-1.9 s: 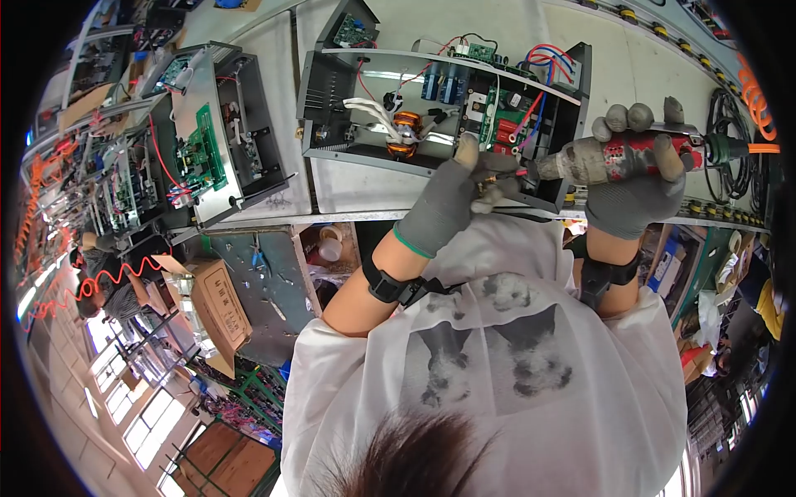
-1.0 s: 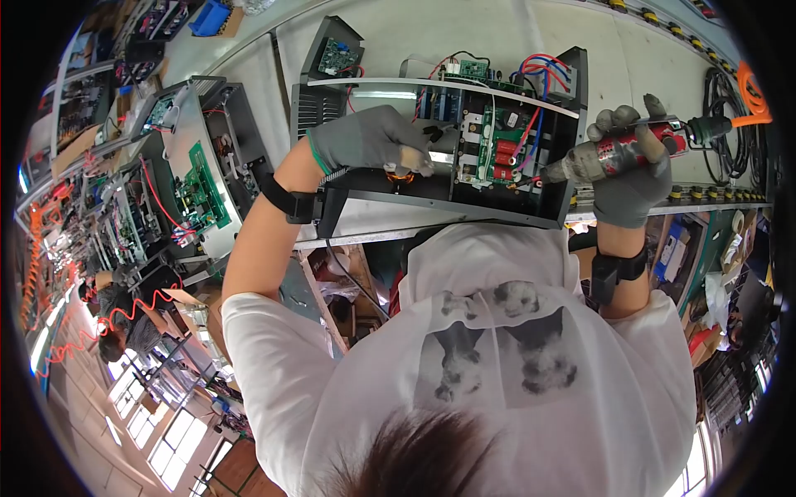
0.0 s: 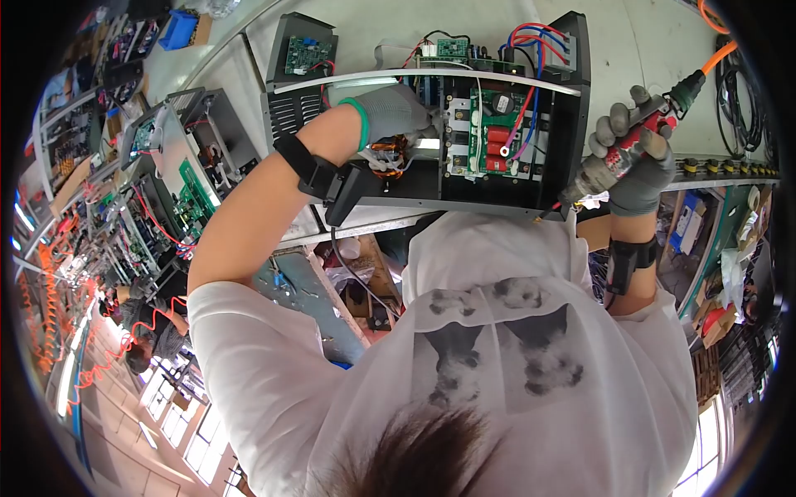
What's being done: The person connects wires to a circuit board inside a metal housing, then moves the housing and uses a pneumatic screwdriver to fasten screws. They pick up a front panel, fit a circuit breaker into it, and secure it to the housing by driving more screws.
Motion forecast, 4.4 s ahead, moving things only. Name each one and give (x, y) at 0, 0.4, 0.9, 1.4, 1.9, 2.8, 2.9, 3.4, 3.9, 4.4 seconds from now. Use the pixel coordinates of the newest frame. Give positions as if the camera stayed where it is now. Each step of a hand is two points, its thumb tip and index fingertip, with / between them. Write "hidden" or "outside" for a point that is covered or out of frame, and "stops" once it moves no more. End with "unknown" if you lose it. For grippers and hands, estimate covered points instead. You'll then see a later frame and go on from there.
red pneumatic screwdriver: (624, 149) (609, 149) (608, 148) (606, 148) (606, 145) (605, 146) (604, 148) (602, 147) (570, 72) (498, 60)
left hand: (423, 121)/(411, 133) (422, 122)/(421, 136) (426, 124)/(429, 124) (414, 122)/(407, 123) (415, 126)/(420, 110) (431, 114)/(428, 112) (429, 115)/(424, 112) (429, 116)/(422, 102) (425, 124)/(427, 106) (422, 128)/(432, 107)
right hand: (649, 140)/(629, 89) (632, 134)/(608, 89) (631, 134)/(609, 90) (628, 133)/(606, 89) (625, 131)/(602, 88) (625, 130)/(603, 90) (626, 131)/(604, 90) (625, 130)/(602, 90) (599, 54)/outside (469, 54)/outside

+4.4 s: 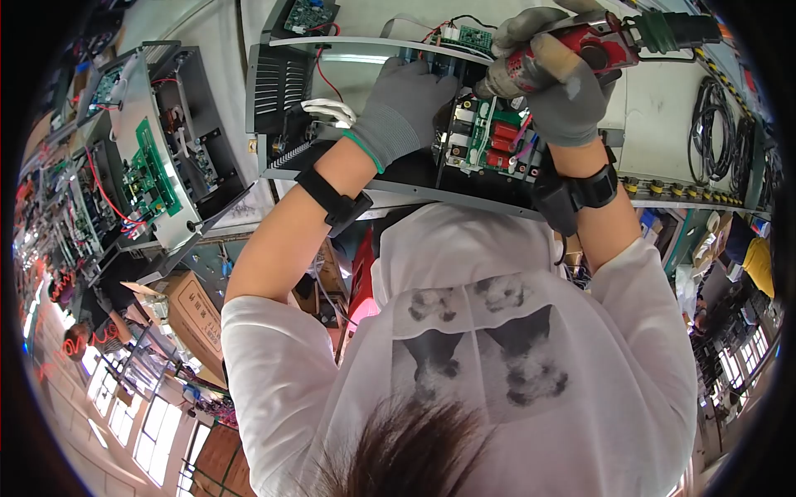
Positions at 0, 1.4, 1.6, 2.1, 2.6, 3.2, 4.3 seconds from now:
red pneumatic screwdriver: (566, 60) (495, 100) (498, 97) (481, 122) (539, 120) (675, 288) (663, 298)
left hand: (427, 112)/(443, 93) (422, 103)/(435, 94) (429, 99)/(434, 91) (425, 89)/(423, 87) (399, 72)/(395, 66) (664, 322)/(659, 297) (524, 243)/(528, 228)
right hand: (544, 45)/outside (458, 87)/(484, 44) (466, 84)/(489, 44) (446, 114)/(472, 69) (504, 102)/(553, 37) (650, 291)/(675, 254) (657, 288)/(676, 270)

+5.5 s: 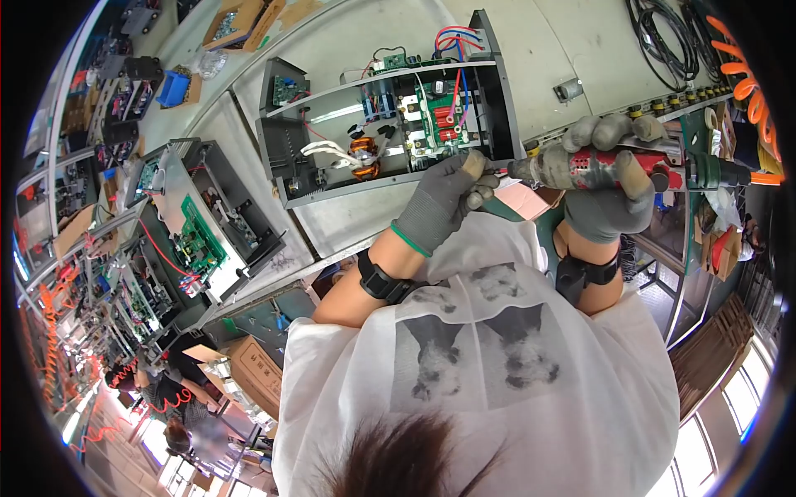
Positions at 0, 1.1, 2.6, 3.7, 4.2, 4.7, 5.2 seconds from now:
red pneumatic screwdriver: (603, 169) (629, 153) (563, 96) (517, 84) (491, 80) (469, 98) (437, 107)
blue wire with ring terminal: (465, 87) (469, 80) (446, 76) hidden hidden hidden hidden
left hand: (475, 152)/(486, 171) (467, 113)/(454, 106) (441, 96)/(433, 100) (421, 105)/(441, 99) (412, 110)/(423, 107) (403, 114)/(413, 105) (403, 111)/(407, 106)
right hand: (626, 163)/(641, 122) (663, 152)/(662, 123) (575, 88)/(585, 63) (504, 79)/(514, 52) (460, 87)/(468, 53) (436, 107)/(429, 88) (407, 113)/(408, 87)

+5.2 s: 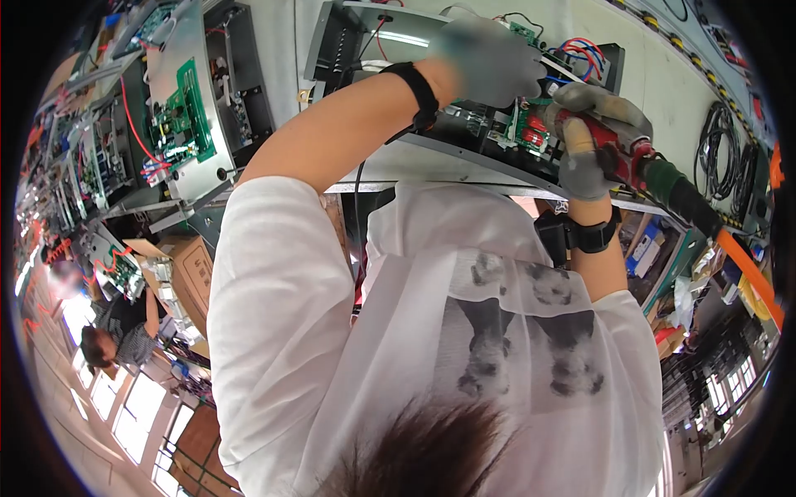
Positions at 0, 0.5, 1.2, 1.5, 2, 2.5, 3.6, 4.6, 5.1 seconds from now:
red pneumatic screwdriver: (599, 143) (582, 131) (668, 224) (669, 251) (655, 259) (650, 252) (686, 252) (685, 244) (674, 192)
left hand: (510, 88)/(516, 85) (517, 88)/(521, 91) (663, 269)/(654, 215) (664, 286)/(662, 253) (649, 286)/(649, 260) (641, 280)/(645, 259) (581, 160)/(576, 167) (549, 98)/(554, 113) (568, 120)/(555, 111)
right hand: (561, 119)/(587, 102) (548, 118)/(580, 96) (646, 208)/(672, 191) (642, 236)/(666, 219) (626, 241)/(653, 227) (618, 238)/(643, 224) (705, 253)/(722, 243) (703, 249)/(715, 241) (685, 184)/(701, 182)

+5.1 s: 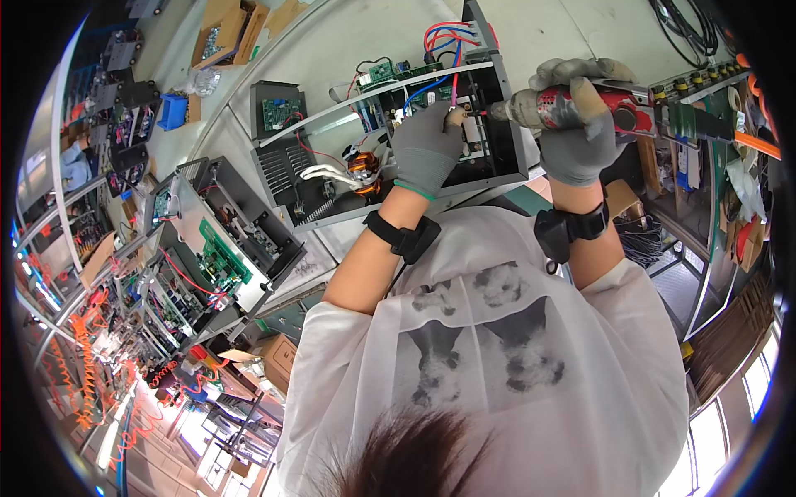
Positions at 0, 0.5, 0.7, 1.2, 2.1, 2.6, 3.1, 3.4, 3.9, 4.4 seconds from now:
red pneumatic screwdriver: (570, 108) (537, 94) (524, 99) (509, 112) (495, 95) (501, 8) (502, 83) (546, 119) (666, 92) (612, 156)
metal housing with wired circuit boards: (388, 139) (388, 139) (388, 139) (388, 139) (388, 139) (383, 138) (315, 151) (349, 156) (489, 74) (624, 58)
gray conveyor pallet: (348, 234) (348, 234) (348, 234) (348, 234) (348, 234) (348, 234) (348, 234) (348, 234) (423, 98) (543, 54)
left hand: (461, 113)/(448, 113) (462, 125)/(448, 124) (456, 141)/(447, 125) (446, 137)/(445, 119) (378, 136)/(360, 109) (270, 169)/(271, 170) (280, 215)/(261, 205) (326, 221)/(308, 210) (450, 168)/(408, 129) (342, 244)/(334, 244)
right hand: (575, 87)/(598, 64) (526, 73)/(546, 46) (514, 84)/(536, 55) (469, 105)/(476, 80) (468, 63)/(479, 24) (476, 25)/(485, 6) (457, 80)/(480, 51) (508, 99)/(533, 88) (641, 65)/(653, 79) (577, 142)/(586, 128)

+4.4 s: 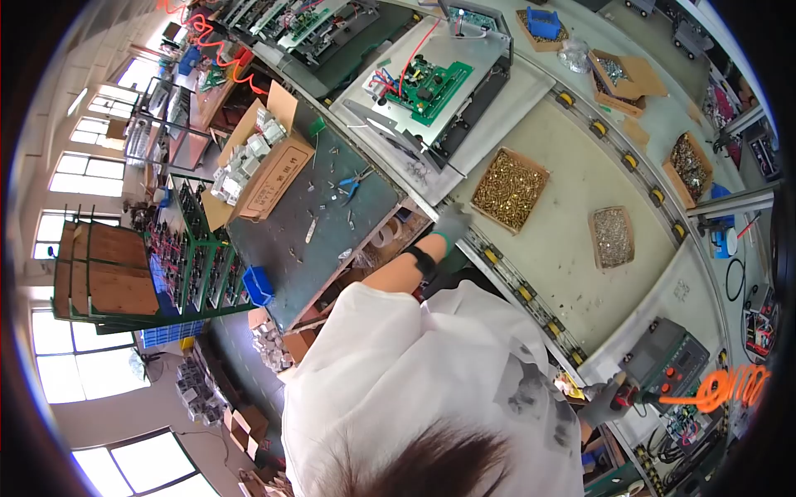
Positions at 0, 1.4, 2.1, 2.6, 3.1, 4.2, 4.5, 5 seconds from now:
red pneumatic screwdriver: (618, 398) (493, 199) (402, 134) (423, 131) (473, 136) (490, 237) (538, 296) (548, 308)
metal housing with loose wires: (435, 87) (425, 79) (392, 74) (428, 82) (526, 147) (517, 165) (538, 177) (546, 194)
gray conveyor pallet: (491, 124) (491, 124) (491, 124) (425, 111) (496, 143) (485, 154) (499, 158) (500, 157)
white circuit breaker: (377, 86) (364, 80) (366, 100) (396, 119) (493, 174) (459, 180) (488, 199) (487, 197)
left hand: (471, 215)/(459, 204) (352, 114)/(360, 103) (350, 96)/(350, 94) (369, 108)/(355, 100) (468, 149)/(474, 146) (442, 135)/(430, 111) (452, 152)/(452, 138) (468, 218)/(496, 193)
right hand: (619, 375)/(627, 376) (479, 185)/(500, 181) (391, 141)/(402, 128) (404, 151)/(421, 135) (455, 149)/(481, 137) (476, 235)/(499, 225) (527, 286)/(545, 281) (534, 300)/(554, 288)

